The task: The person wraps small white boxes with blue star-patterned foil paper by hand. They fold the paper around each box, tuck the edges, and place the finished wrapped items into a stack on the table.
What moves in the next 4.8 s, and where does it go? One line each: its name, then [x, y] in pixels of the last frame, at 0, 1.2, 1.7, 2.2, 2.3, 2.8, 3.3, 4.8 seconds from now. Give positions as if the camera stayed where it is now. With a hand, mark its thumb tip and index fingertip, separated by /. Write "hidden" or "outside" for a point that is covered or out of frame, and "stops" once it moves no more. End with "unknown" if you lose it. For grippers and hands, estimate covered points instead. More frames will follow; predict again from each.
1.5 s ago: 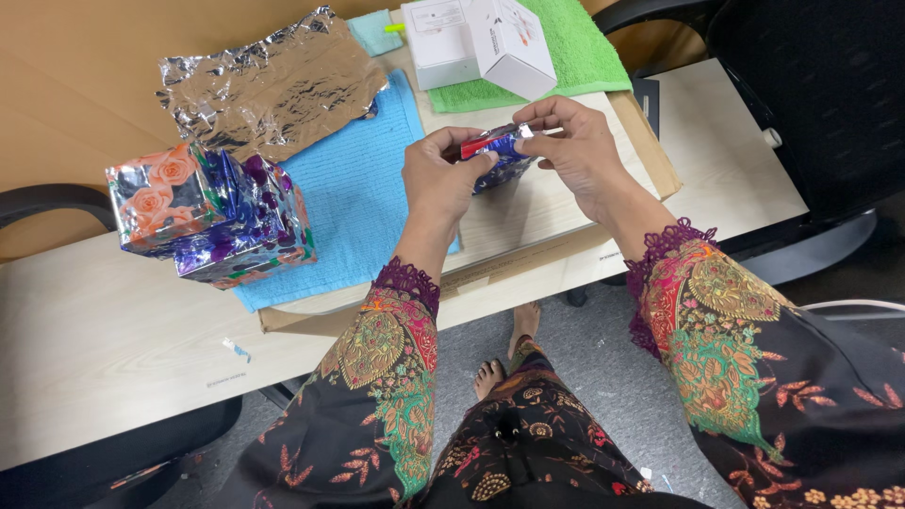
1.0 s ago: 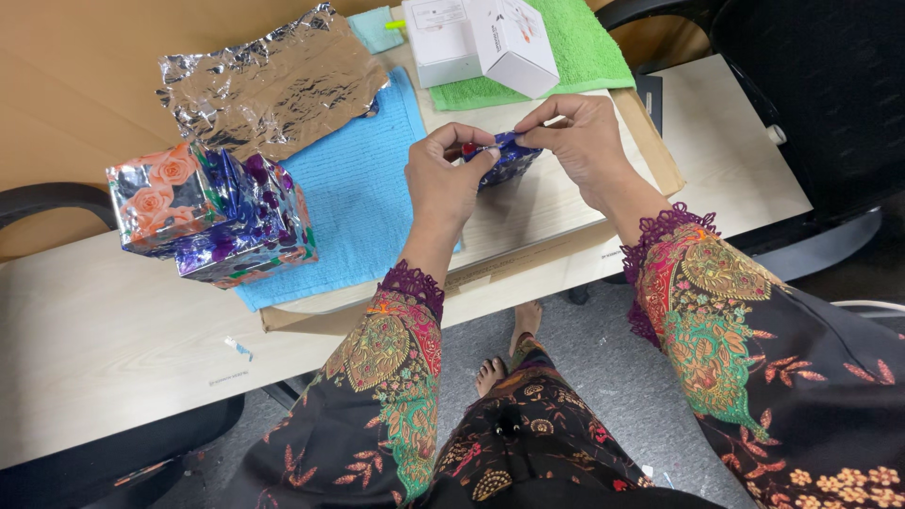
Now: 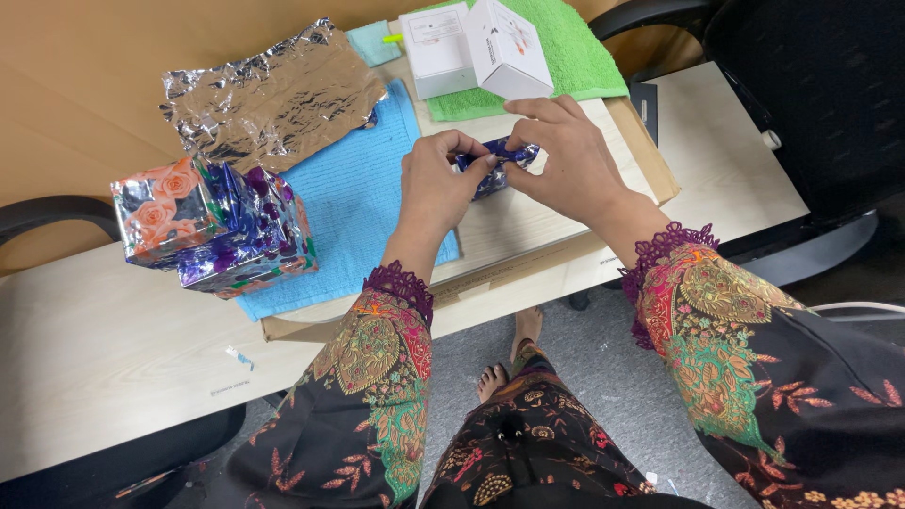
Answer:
left hand: [492, 159]/[483, 156] [475, 178]/[461, 143] [467, 177]/[476, 169] [485, 174]/[496, 136] [488, 173]/[494, 136] [492, 165]/[472, 137] [500, 169]/[494, 151] [497, 233]/[497, 164]
right hand: [511, 169]/[516, 150] [513, 166]/[497, 154] [522, 154]/[499, 151] [524, 156]/[502, 153] [523, 154]/[501, 152] [526, 155]/[501, 151] [526, 157]/[503, 151] [517, 123]/[533, 116]

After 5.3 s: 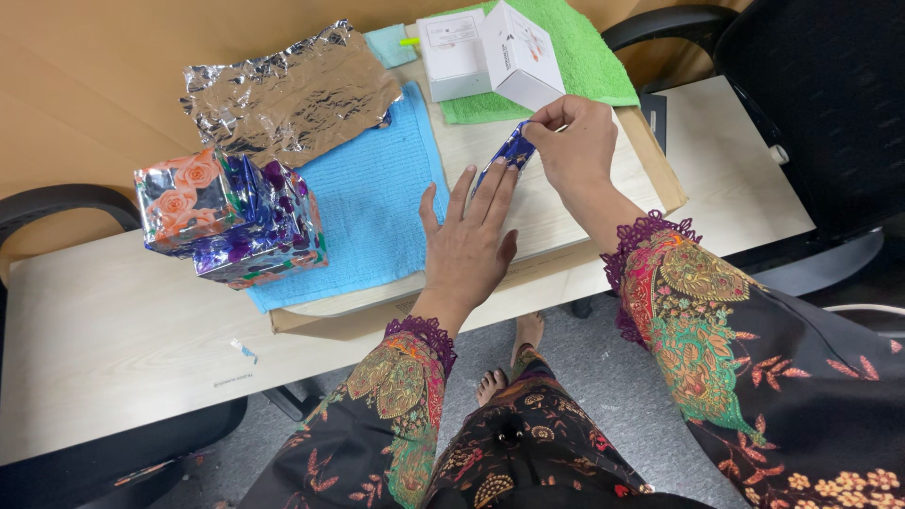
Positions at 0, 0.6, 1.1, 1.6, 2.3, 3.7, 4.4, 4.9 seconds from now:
blue star-patterned foil-wrapped box: [509, 154] [505, 154] [506, 152] [507, 149] [499, 166] [509, 176] stops
small white cardboard box: [522, 58] [522, 58] [522, 58] [522, 58] [522, 58] [522, 53] [544, 61] [554, 89]
left hand: [510, 240]/[510, 171] [511, 237]/[510, 169] [510, 235]/[507, 166] [503, 200]/[511, 167] [497, 172]/[522, 100] [506, 187]/[540, 148] [497, 184]/[537, 161] [503, 189]/[538, 155]
right hand: [528, 128]/[535, 126] [528, 136]/[529, 132] [534, 169]/[518, 135] [537, 178]/[517, 131] [541, 180]/[513, 132] [543, 112]/[565, 50] [521, 122]/[588, 21] [562, 99]/[574, 57]

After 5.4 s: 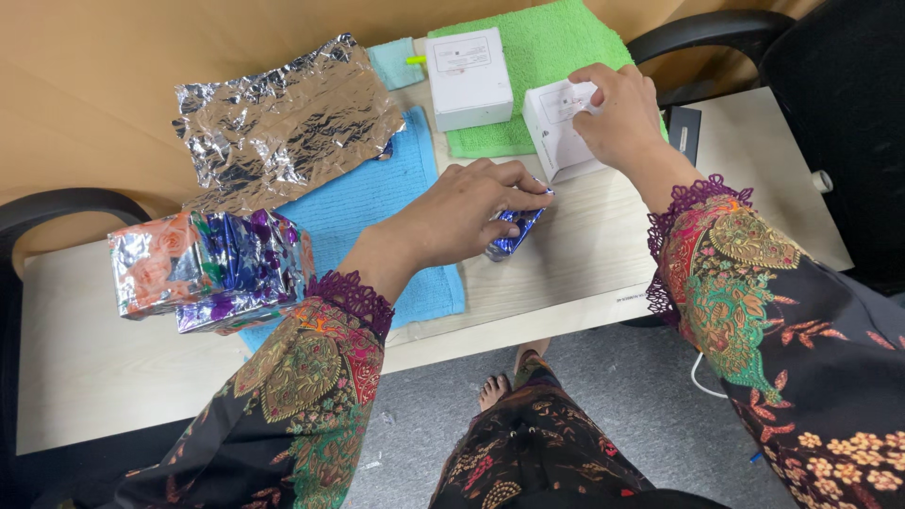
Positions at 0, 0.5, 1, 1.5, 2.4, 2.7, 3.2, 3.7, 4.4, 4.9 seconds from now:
small piece of clear tape: hidden hidden hidden hidden hidden hidden hidden [605, 96] [565, 188] [593, 181]
right hand: [582, 122]/[575, 84] [584, 120]/[569, 98] [584, 121]/[573, 83] [583, 122]/[574, 101] [585, 121]/[584, 96] [588, 108]/[580, 92] [584, 99]/[581, 97] [600, 97]/[600, 97] [592, 161]/[580, 181] [624, 163]/[599, 171]

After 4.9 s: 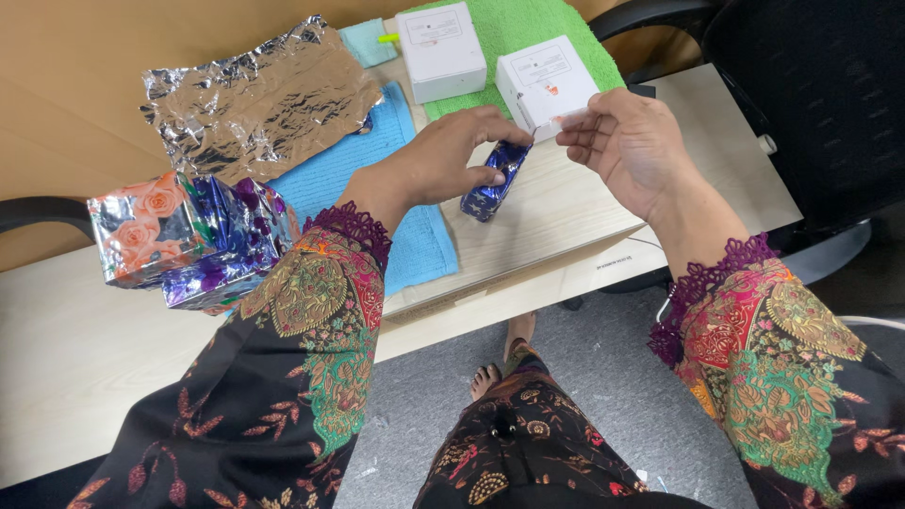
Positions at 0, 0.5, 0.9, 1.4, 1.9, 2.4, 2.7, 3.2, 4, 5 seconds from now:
small piece of clear tape: [568, 120] [519, 152] [528, 139] [527, 140] [515, 146] [514, 145] hidden hidden hidden hidden
left hand: [496, 185]/[529, 141] [499, 189]/[528, 70] [501, 189]/[526, 69] [500, 189]/[526, 68] [501, 190]/[524, 69] [502, 193]/[536, 65] [498, 189]/[508, 155] stops
right hand: [596, 98]/[574, 111] [530, 124]/[530, 139] [533, 122]/[534, 134] [539, 124]/[537, 137] [520, 146]/[536, 148] [519, 150]/[547, 116] [525, 146]/[548, 119] [530, 135]/[545, 124] [557, 100]/[545, 74] [548, 75]/[547, 72]

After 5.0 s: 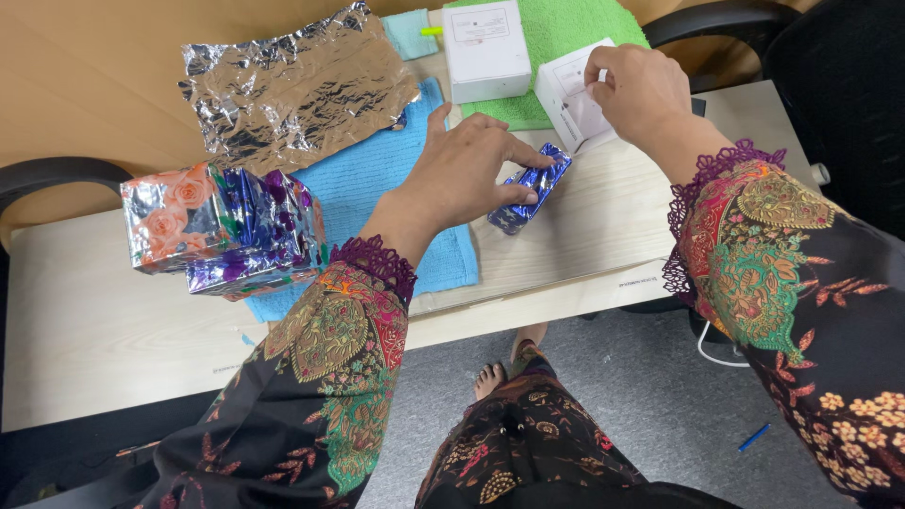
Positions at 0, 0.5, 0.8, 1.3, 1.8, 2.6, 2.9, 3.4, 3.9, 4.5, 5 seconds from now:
blue star-patterned foil-wrapped box: [532, 188] [529, 191] [531, 191] [531, 191] [531, 193] [531, 194] [533, 195] [546, 195] [556, 198] [544, 192] [507, 178]
small piece of clear tape: [581, 93] [607, 87] [620, 93] [547, 195] [534, 194] [537, 192] hidden hidden hidden hidden hidden
left hand: [533, 204]/[548, 169] [532, 205]/[546, 169] [529, 202]/[547, 167] [534, 200]/[545, 167] [531, 198]/[546, 166] [542, 198]/[554, 172] [526, 211]/[556, 175] [537, 213]/[552, 142] [545, 222]/[561, 157] [531, 196]/[548, 152] [499, 203]/[487, 138]
right hand: [595, 91]/[595, 88] [615, 88]/[613, 84] [627, 80]/[618, 92] [557, 189]/[551, 202] [534, 196]/[541, 202] [531, 198]/[576, 168] [544, 188]/[582, 169] [597, 165]/[600, 168] [606, 169]/[625, 163] [584, 168]/[574, 180] [566, 146]/[543, 160]

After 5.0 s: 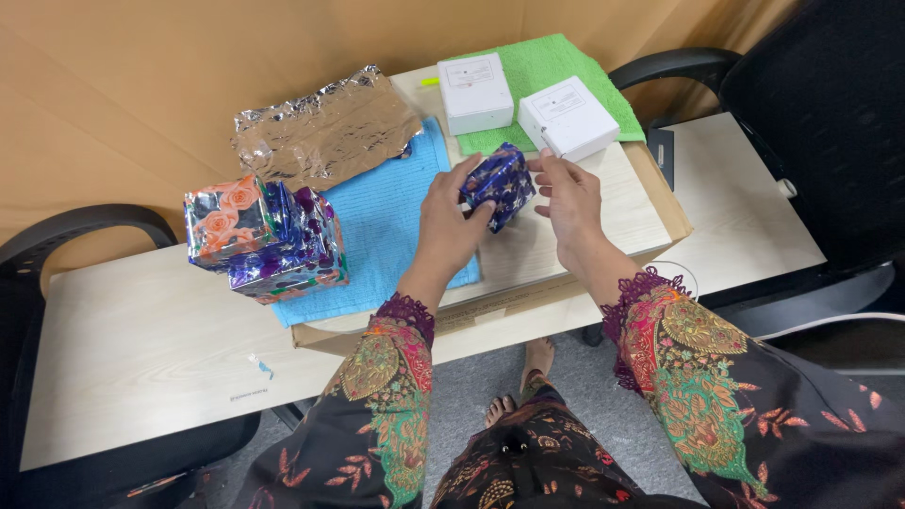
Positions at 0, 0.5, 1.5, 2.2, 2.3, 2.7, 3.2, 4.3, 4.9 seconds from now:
blue star-patterned foil-wrapped box: [498, 185] [441, 154] [368, 164] [278, 207] [277, 208] [280, 202] [277, 210] [239, 236] [239, 236]
orange rose-patterned foil-wrapped box: [229, 221] [229, 221] [225, 200] [202, 195] [211, 193] [221, 189] [219, 197] [201, 203] [201, 203]
left hand: [493, 206]/[478, 151] [424, 169]/[392, 135] [294, 221]/[160, 176] [282, 207]/[114, 167] [288, 205]/[127, 165] [306, 195]/[151, 176] [305, 201]/[114, 194] [295, 232]/[97, 244] [442, 198]/[413, 167]
right hand: [547, 154]/[529, 170] [497, 156]/[496, 130] [408, 167]/[423, 149] [306, 204]/[329, 185] [307, 204]/[324, 197] [315, 206]/[322, 209] [318, 217]/[322, 212] [338, 210]/[333, 204] [455, 197]/[449, 193]

